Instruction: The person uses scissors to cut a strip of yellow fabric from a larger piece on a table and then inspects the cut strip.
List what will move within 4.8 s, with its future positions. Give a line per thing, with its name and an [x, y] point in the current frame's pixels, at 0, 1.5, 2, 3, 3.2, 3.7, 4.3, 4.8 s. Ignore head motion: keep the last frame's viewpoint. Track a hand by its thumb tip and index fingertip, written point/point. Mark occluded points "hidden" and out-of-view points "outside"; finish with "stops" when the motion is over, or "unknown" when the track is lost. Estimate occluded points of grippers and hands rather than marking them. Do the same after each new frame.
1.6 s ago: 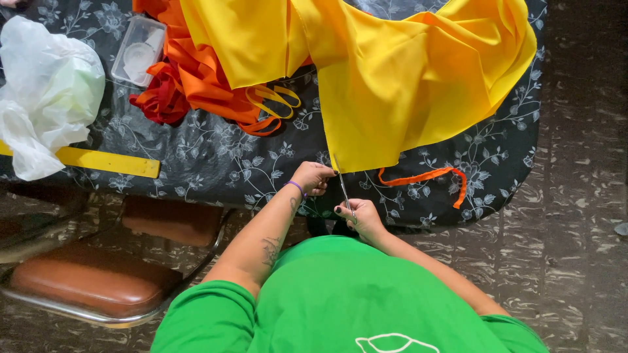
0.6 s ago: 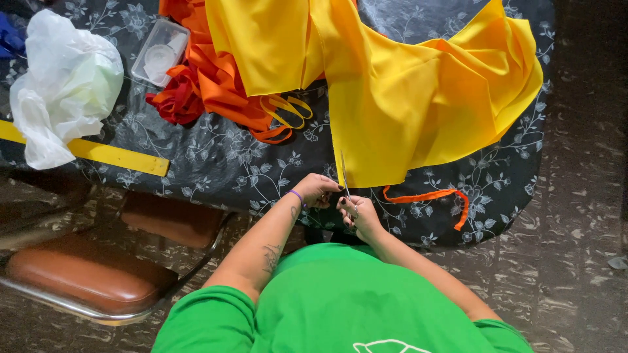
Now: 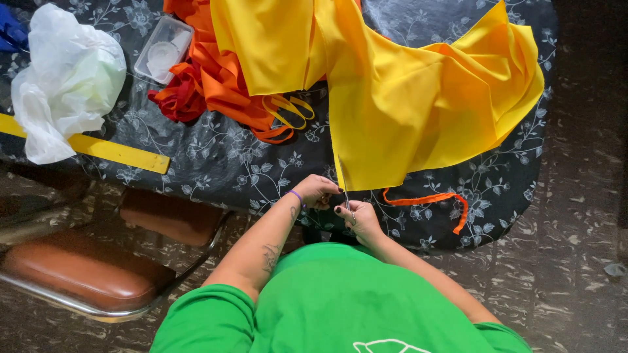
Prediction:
metal scissors: [345, 192] [343, 175] [344, 164] [340, 161] [341, 160] [338, 152] [337, 148] [337, 146]
narrow yellow fabric strip: hidden [338, 172] [337, 169] [336, 167] [335, 166] [334, 162] stops
left hand: [341, 192]/[339, 189] [339, 196]/[337, 193] [335, 195]/[335, 194] [339, 200]/[337, 198] stops
right hand: [335, 206]/[339, 210] [334, 189]/[340, 198] [336, 176]/[338, 188] [330, 176]/[336, 184] [330, 177]/[335, 183] [332, 163]/[335, 173] [328, 159]/[334, 171] [328, 160]/[334, 171]

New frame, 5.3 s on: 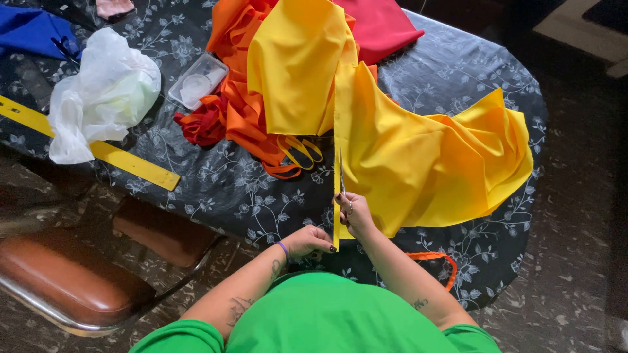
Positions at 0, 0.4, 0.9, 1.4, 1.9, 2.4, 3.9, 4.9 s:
metal scissors: [342, 181] [342, 180] [342, 180] [343, 171] [343, 167] [343, 168] [340, 155] [341, 167]
left hand: [334, 250]/[333, 247] [333, 251]/[332, 248] [334, 251]/[333, 249] [332, 254]/[332, 251] [334, 256]/[333, 252] [332, 256]/[332, 252] [337, 264]/[338, 260] [328, 148]/[324, 146]
right hand: [333, 189]/[337, 203] [332, 190]/[336, 200] [329, 192]/[336, 203] [334, 180]/[339, 192] [332, 177]/[337, 189] [331, 179]/[339, 190] [332, 166]/[340, 177] [336, 185]/[341, 192]

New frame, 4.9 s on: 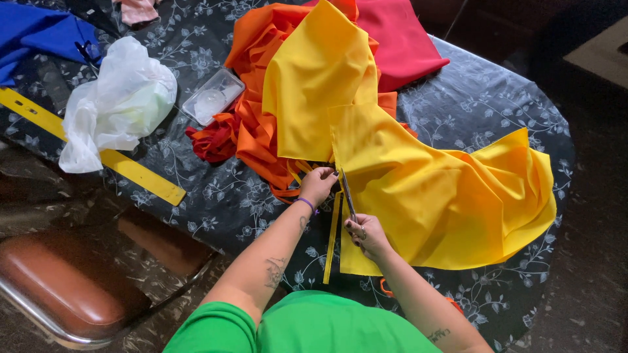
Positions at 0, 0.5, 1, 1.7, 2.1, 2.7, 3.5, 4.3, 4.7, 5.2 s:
metal scissors: [349, 199] [349, 191] [348, 191] [348, 193] [348, 187] [347, 187] [345, 178] [342, 172] stops
left hand: [337, 175]/[334, 172] [340, 180]/[340, 181] [341, 184]/[341, 185] [339, 186]/[340, 187] [344, 194]/[343, 194] [343, 198]/[342, 199] [344, 200]/[341, 201] [345, 207]/[343, 207] [347, 208]/[343, 210] [346, 214]/[343, 215]
right hand: [342, 218]/[347, 225] [345, 208]/[345, 215] [346, 208]/[344, 214] [340, 214]/[346, 217] [344, 203]/[346, 210] [341, 206]/[347, 211] [343, 194]/[350, 203] [340, 190]/[348, 197] stops

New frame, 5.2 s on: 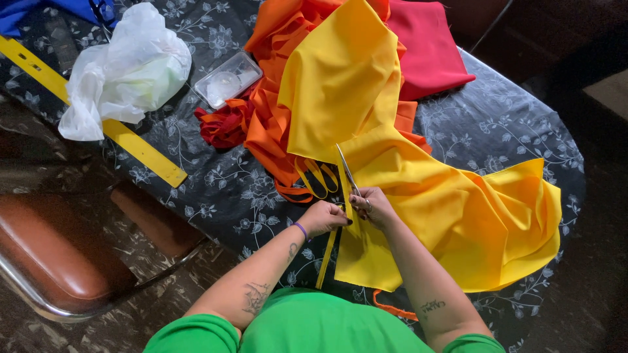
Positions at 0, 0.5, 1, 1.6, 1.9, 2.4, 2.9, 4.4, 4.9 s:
metal scissors: [350, 177] [351, 181] [391, 252] [446, 337] [472, 327] [513, 283] [421, 287] outside outside
large yellow fabric piece: [437, 218] [437, 224] [437, 224] [437, 224] [437, 224] [438, 224] [430, 223] [441, 204] [484, 144]
narrow yellow fabric strip: [333, 232] [333, 235] [332, 228] [329, 236] [371, 225] [380, 236] stops
left hand: [350, 222]/[347, 223] [348, 226]/[345, 226] [298, 252]/[302, 250] [320, 235]/[321, 233] [361, 219]/[367, 202] [383, 291]/[387, 259] [396, 266]/[378, 235] [411, 136]/[412, 132] [282, 44]/[263, 1]
right hand: [346, 195]/[352, 202] [344, 202]/[351, 205] [368, 274]/[379, 263] [420, 343]/[423, 344] [435, 327]/[449, 330] [476, 280]/[489, 291] [395, 317]/[406, 301] [614, 252]/outside outside

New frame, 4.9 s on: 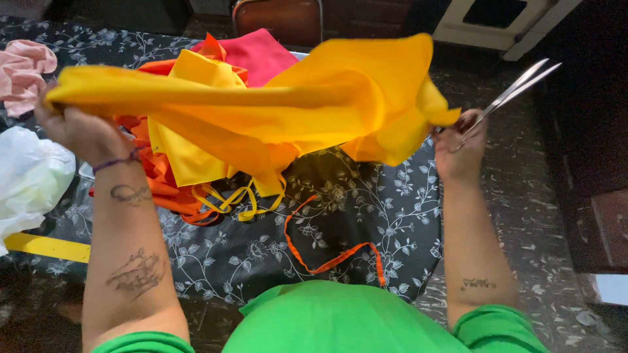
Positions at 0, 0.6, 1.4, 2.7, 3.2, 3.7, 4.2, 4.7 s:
metal scissors: [494, 106] [395, 202] [411, 139] [381, 227] [360, 258] [352, 250] stops
large yellow fabric piece: [285, 106] [276, 159] [254, 156] [269, 153] stops
left hand: [72, 102]/[36, 81] [306, 219]/[302, 197] [306, 128]/[300, 131] [323, 256]/[334, 242] [330, 257]/[345, 233] [331, 260]/[348, 235] stops
right hand: [448, 121]/[458, 117] [374, 224]/[386, 212] [392, 156]/[402, 148] [362, 231]/[371, 233] [351, 269]/[349, 277] [341, 257]/[340, 270] stops

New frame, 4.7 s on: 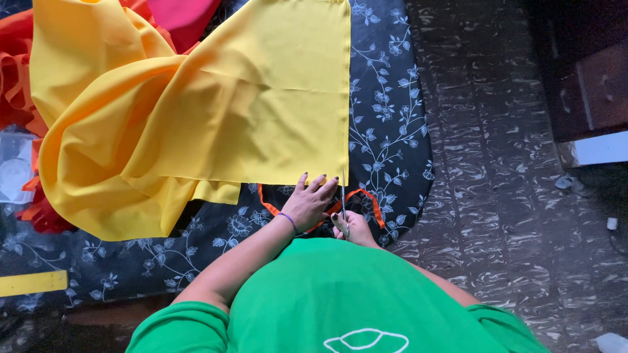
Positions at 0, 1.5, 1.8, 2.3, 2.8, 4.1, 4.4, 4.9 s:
metal scissors: [343, 201] [344, 199] [343, 193] [345, 192] [344, 193] [345, 182] stops
right hand: [332, 213]/[335, 223] [333, 208]/[336, 222] [332, 200]/[334, 212] [332, 199]/[335, 211] [330, 202]/[335, 214] [333, 186]/[335, 200] stops

